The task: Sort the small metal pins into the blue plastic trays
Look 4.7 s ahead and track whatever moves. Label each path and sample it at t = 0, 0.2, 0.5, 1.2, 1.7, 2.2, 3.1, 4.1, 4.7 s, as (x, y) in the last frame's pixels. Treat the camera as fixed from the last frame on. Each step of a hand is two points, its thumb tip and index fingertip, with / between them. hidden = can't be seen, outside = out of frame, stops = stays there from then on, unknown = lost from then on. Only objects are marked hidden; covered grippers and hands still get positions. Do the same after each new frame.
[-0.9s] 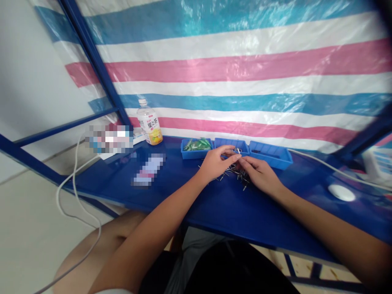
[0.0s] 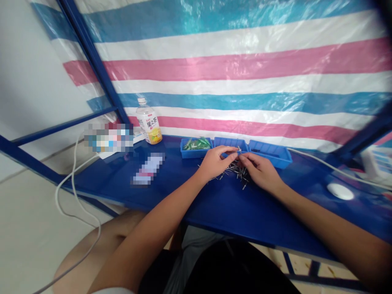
left hand: (236, 154)/(240, 151) (231, 156)/(235, 155) (226, 155)/(230, 154) (228, 156)/(231, 156) (234, 160)/(239, 151) (232, 162)/(241, 159) (236, 162)/(236, 156) (237, 161)/(241, 156) (238, 165)/(235, 148)
right hand: (241, 158)/(236, 161) (246, 152)/(240, 156) (245, 151)/(244, 162) (246, 165)/(240, 164) (245, 161)/(241, 159) (240, 164)/(235, 162) (241, 163)/(241, 160) (238, 163)/(237, 160) (242, 163)/(233, 158)

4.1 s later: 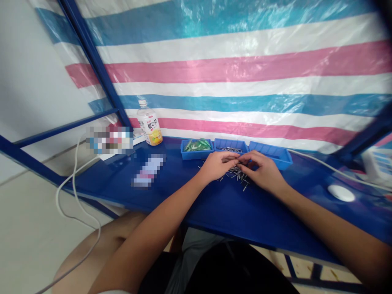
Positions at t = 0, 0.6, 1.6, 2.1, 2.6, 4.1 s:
dark metal pin: hidden (236, 158) (237, 157) (254, 151) stops
left hand: (238, 162)/(242, 157) (238, 167)/(236, 149) (237, 163)/(237, 150) (238, 162)/(238, 150) (237, 160)/(237, 151) (234, 163)/(234, 159)
right hand: (239, 164)/(238, 161) (243, 164)/(234, 159) (239, 161)/(238, 158) (256, 152)/(255, 145) (247, 168)/(239, 166) (242, 163)/(239, 157)

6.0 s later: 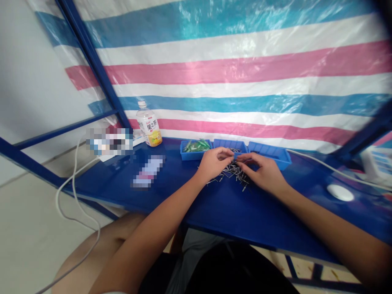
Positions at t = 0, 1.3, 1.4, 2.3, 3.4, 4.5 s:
right hand: (240, 164)/(238, 160) (237, 167)/(235, 169) (238, 165)/(236, 167) (246, 162)/(244, 162) (248, 165)/(244, 165) (246, 167)/(242, 167)

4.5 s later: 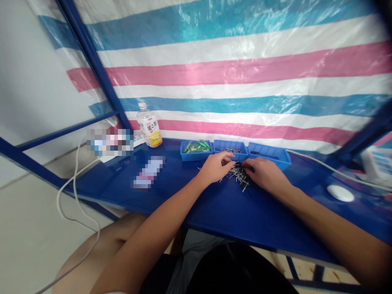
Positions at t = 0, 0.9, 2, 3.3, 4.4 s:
right hand: (246, 168)/(242, 167) (248, 167)/(243, 163) (237, 166)/(237, 163) (240, 165)/(239, 163) (239, 163)/(237, 169)

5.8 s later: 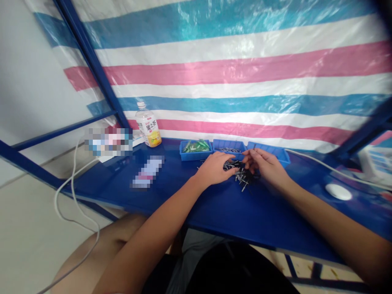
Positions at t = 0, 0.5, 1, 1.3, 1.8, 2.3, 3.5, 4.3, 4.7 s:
pile of small metal pins: (236, 172) (225, 170) (222, 170) (224, 170) (232, 172) stops
left hand: (239, 171)/(237, 158) (254, 202)/(260, 183) (241, 180)/(243, 181) (245, 173)/(247, 173) (237, 162)/(239, 159) (233, 166)/(237, 153) (239, 164)/(243, 156) (236, 163)/(238, 160) (237, 162)/(241, 155)
right hand: (249, 150)/(244, 156) (258, 144)/(250, 156) (256, 146)/(248, 157) (254, 147)/(248, 157) (241, 161)/(239, 161) (238, 167)/(235, 165) (241, 161)/(242, 160) (238, 165)/(239, 163) (244, 162)/(242, 159)

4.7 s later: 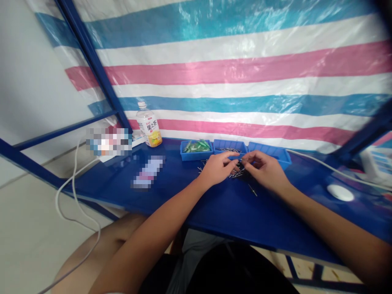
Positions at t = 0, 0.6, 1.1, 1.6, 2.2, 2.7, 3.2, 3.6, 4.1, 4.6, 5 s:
silver metal pin: hidden hidden (237, 162) (239, 152) hidden hidden hidden hidden hidden hidden hidden
left hand: (237, 162)/(241, 155) (235, 164)/(233, 159) (236, 160)/(236, 151) (235, 157)/(232, 146) (231, 157)/(232, 149) (232, 158)/(233, 150) (232, 159)/(233, 150) (237, 165)/(239, 155) (237, 166)/(240, 155) (235, 162)/(241, 156) (237, 162)/(238, 156)
right hand: (245, 163)/(243, 160) (239, 163)/(239, 157) (238, 166)/(237, 167) (241, 158)/(238, 166) (242, 168)/(241, 168) (244, 169)/(239, 168) (245, 169)/(241, 169) (245, 164)/(241, 163) (242, 164)/(237, 163) (243, 163)/(240, 160) (242, 163)/(239, 159)

